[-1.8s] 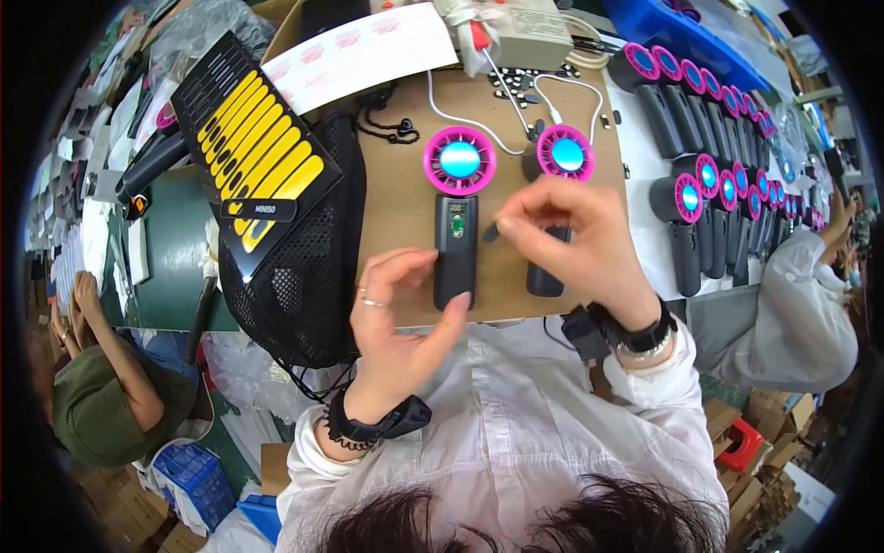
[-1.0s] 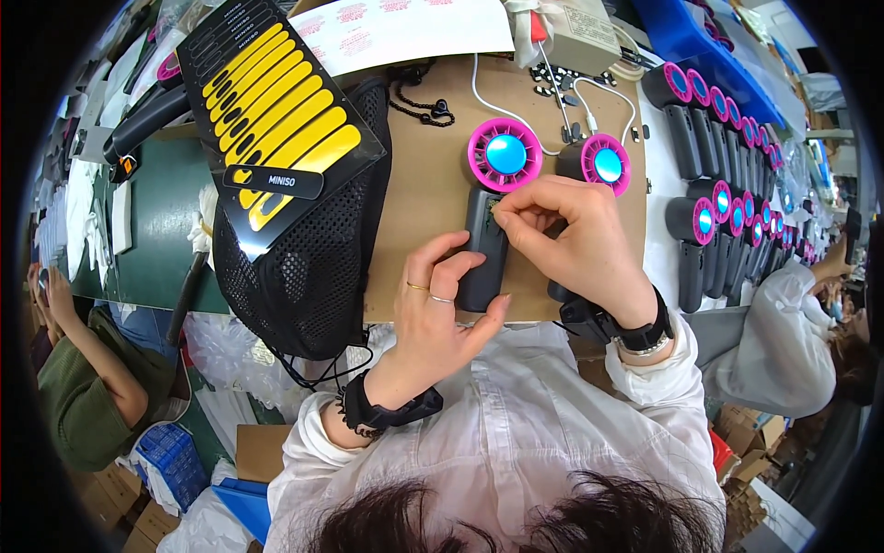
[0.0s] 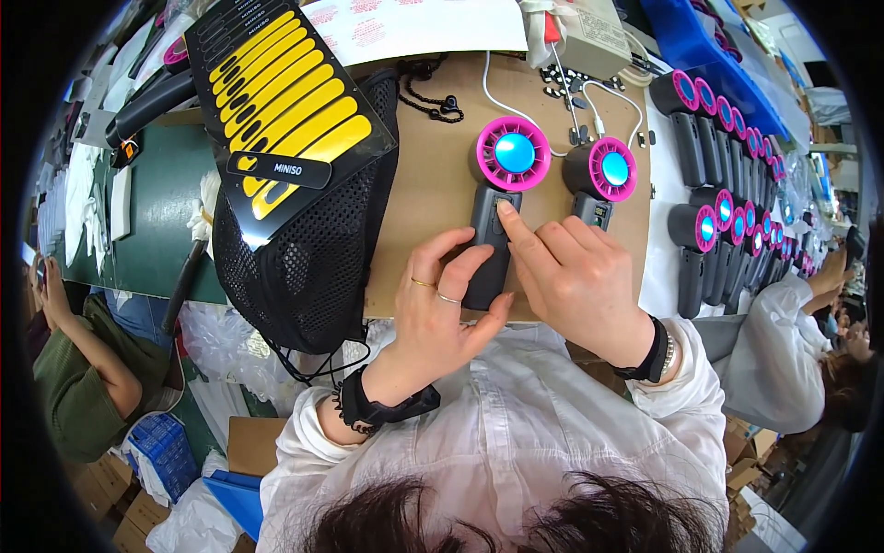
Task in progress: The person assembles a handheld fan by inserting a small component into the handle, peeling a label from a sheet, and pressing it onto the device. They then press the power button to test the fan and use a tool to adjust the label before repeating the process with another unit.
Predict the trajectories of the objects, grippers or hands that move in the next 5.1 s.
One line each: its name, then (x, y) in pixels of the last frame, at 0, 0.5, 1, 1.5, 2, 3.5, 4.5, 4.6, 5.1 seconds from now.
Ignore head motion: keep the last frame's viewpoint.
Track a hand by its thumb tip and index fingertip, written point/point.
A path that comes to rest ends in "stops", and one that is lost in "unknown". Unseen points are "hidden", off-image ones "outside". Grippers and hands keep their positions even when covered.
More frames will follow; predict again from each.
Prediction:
left hand: (497, 294)/(488, 250) (501, 292)/(500, 234) (501, 293)/(499, 236) (499, 290)/(496, 235) (499, 290)/(492, 229) (493, 281)/(492, 224) unknown
right hand: (533, 254)/(512, 207) (538, 247)/(512, 206) (542, 248)/(509, 210) (541, 245)/(510, 211) (555, 249)/(548, 207) (522, 256)/(506, 220) (518, 266)/(506, 221) (518, 266)/(506, 222) (528, 264)/(525, 211)

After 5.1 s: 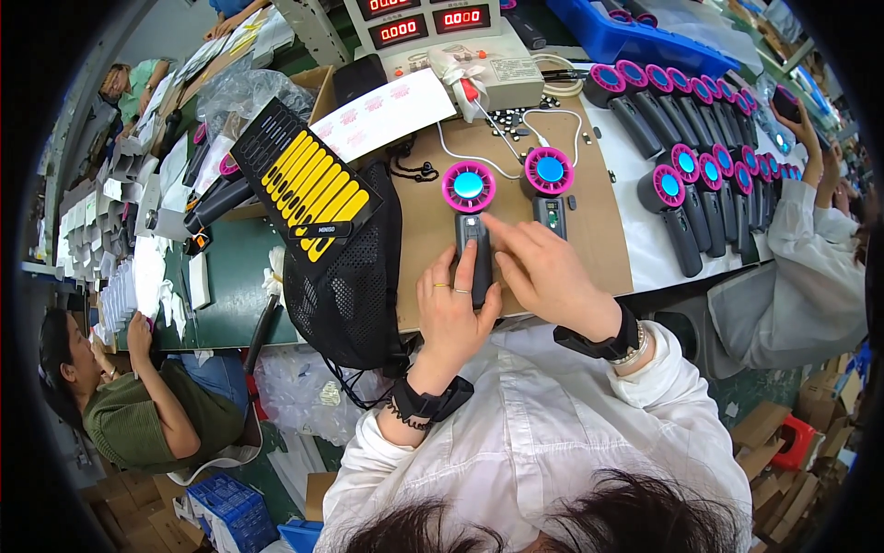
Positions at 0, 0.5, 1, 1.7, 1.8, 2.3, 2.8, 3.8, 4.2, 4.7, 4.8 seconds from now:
black handheld fan with pink head: (471, 227) (472, 226) (469, 229) (523, 204) (533, 203) (553, 195) (503, 218) (437, 256) (427, 261) (395, 254) (370, 263)
small black button cap: (471, 234) (471, 233) (466, 237) (541, 208) (555, 208) (571, 197) (507, 231) (428, 273) (414, 293) (388, 269) (368, 274)
left hand: (493, 288)/(471, 244) (493, 286)/(472, 244) (498, 286)/(454, 235) (530, 326)/(430, 224) (522, 337)/(421, 236) (488, 332)/(410, 251) (475, 321)/(416, 247) (376, 244)/(494, 227) (368, 243)/(495, 243) (348, 240)/(448, 244) (323, 250)/(412, 245)
right hand: (506, 262)/(487, 223) (485, 256)/(489, 206) (486, 241)/(486, 197) (558, 232)/(519, 181) (576, 237)/(519, 188) (599, 220)/(544, 155) (523, 253)/(527, 153) (484, 398)/(484, 222) (492, 433)/(494, 242) (497, 405)/(488, 228) (502, 393)/(489, 226)

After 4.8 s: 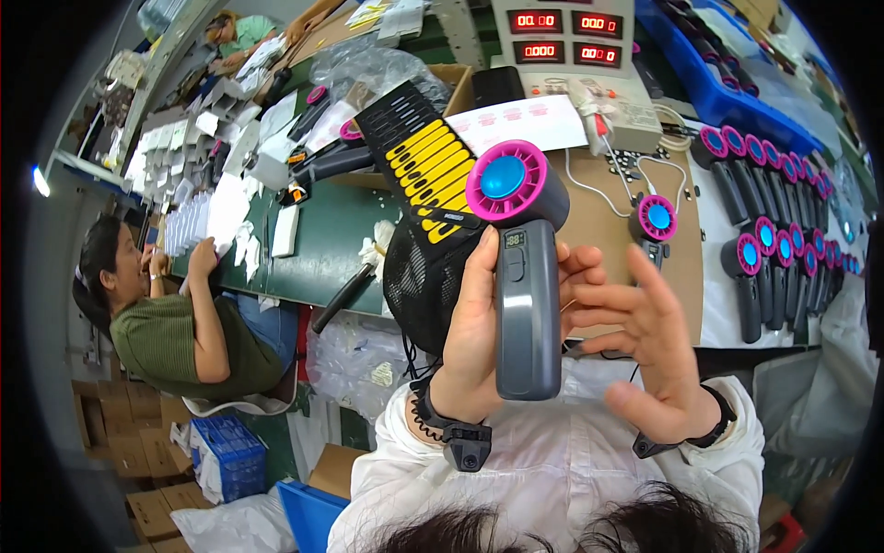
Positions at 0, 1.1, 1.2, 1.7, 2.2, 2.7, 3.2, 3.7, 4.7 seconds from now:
black handheld fan with pink head: (524, 254) (511, 275) (516, 276) (526, 276) (531, 278) (533, 278) (541, 277) (530, 275) (395, 263)
small black button cap: (515, 264) (527, 283) (531, 284) (537, 285) (541, 287) (542, 285) (552, 283) (538, 287) (402, 268)
left hand: (479, 230)/(565, 250) (467, 262)/(551, 264) (470, 263)/(553, 265) (478, 269)/(552, 266) (492, 270)/(556, 276) (490, 267)/(551, 273) (497, 263)/(576, 280) (486, 258)/(565, 256) (366, 264)/(406, 244)
right hand: (605, 395)/(629, 252) (554, 432)/(538, 301) (546, 417)/(538, 304) (554, 445)/(541, 308) (546, 422)/(546, 307) (552, 432)/(550, 306) (567, 420)/(560, 301) (642, 345)/(632, 232) (467, 223)/(459, 204)

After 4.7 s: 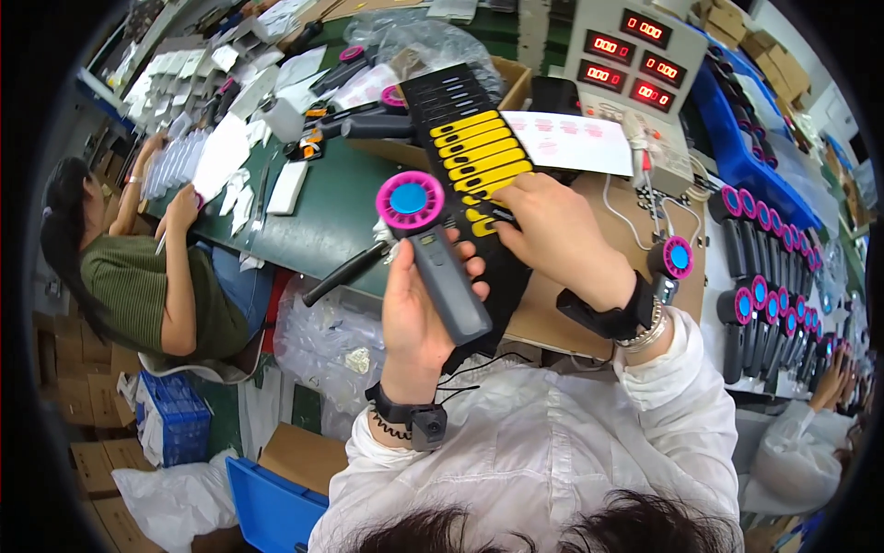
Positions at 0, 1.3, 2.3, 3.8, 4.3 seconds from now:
black handheld fan with pink head: (430, 249) (442, 235) (482, 239) (535, 274) (524, 265)
small black button cap: (437, 256) (457, 236) (495, 250) (550, 309) (559, 301)
black MINISO label: (495, 212) (491, 205) (550, 255) (644, 306) (575, 314)
left hand: (396, 244)/(447, 232) (415, 233)/(466, 214) (531, 248)/(511, 225) (472, 262)/(576, 248) (472, 265)/(550, 232)
right hand: (508, 223)/(503, 202) (517, 212)/(510, 189) (575, 286)/(567, 254) (638, 373)/(659, 336) (591, 370)/(595, 341)

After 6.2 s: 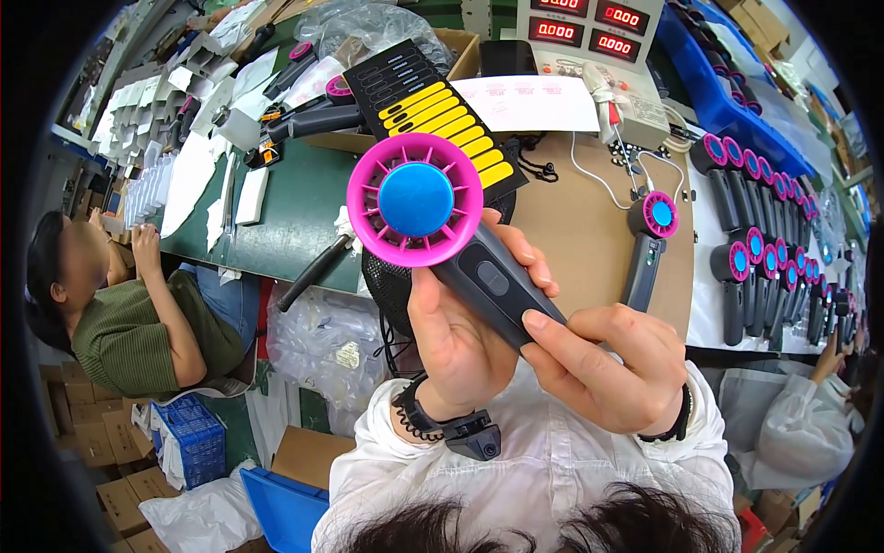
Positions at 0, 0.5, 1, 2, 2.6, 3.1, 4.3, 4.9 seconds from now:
small black button cap: hidden (488, 275) (487, 263) (472, 270) stops
black MINISO label: (508, 294) (502, 291) (501, 280) (487, 285) stops
right hand: (545, 345)/(541, 321) (542, 344)/(533, 317) (543, 337)/(536, 311) (529, 343)/(523, 319) (528, 346)/(520, 320) (530, 347)/(521, 319) (519, 344)/(516, 316) (511, 337)/(507, 310)

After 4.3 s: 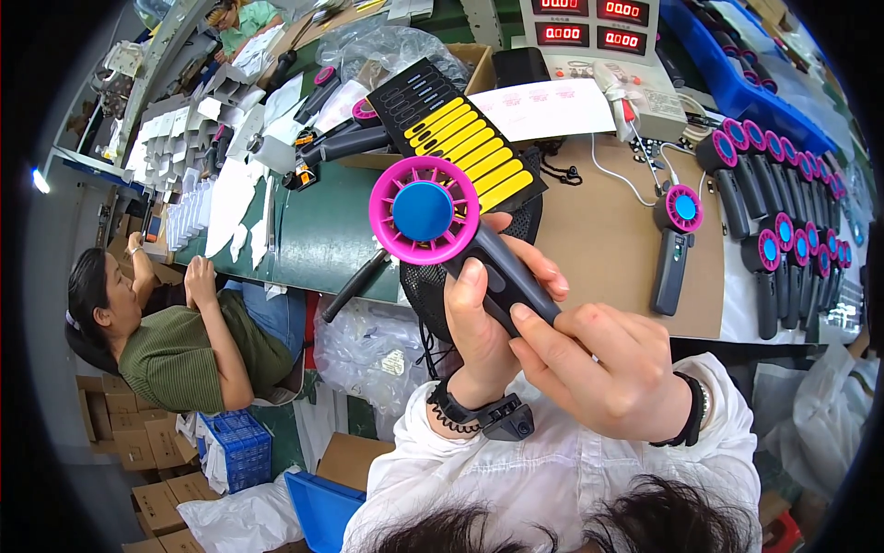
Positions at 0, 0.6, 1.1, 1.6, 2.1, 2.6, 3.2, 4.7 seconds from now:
black handheld fan with pink head: (467, 250) (462, 252) (494, 217) (501, 213) (499, 219) (507, 211) (492, 238) (505, 259)
small black button cap: (495, 279) (491, 278) (519, 225) (531, 218) (530, 232) (528, 233) (505, 275) (529, 285)
black MINISO label: (508, 294) (506, 291) (534, 246) (548, 244) (547, 260) (543, 260) (525, 310) (543, 307)
left hand: (467, 261)/(504, 222) (472, 249)/(498, 227) (440, 223)/(518, 180) (433, 224)/(527, 176) (426, 243)/(512, 172) (448, 243)/(520, 179) (453, 283)/(527, 190) (567, 296)/(538, 196)
right hand: (540, 344)/(532, 317) (534, 337)/(526, 311) (567, 307)/(561, 269) (593, 310)/(584, 272) (588, 332)/(587, 293) (591, 333)/(597, 297) (553, 376)/(566, 358) (566, 360)/(567, 348)

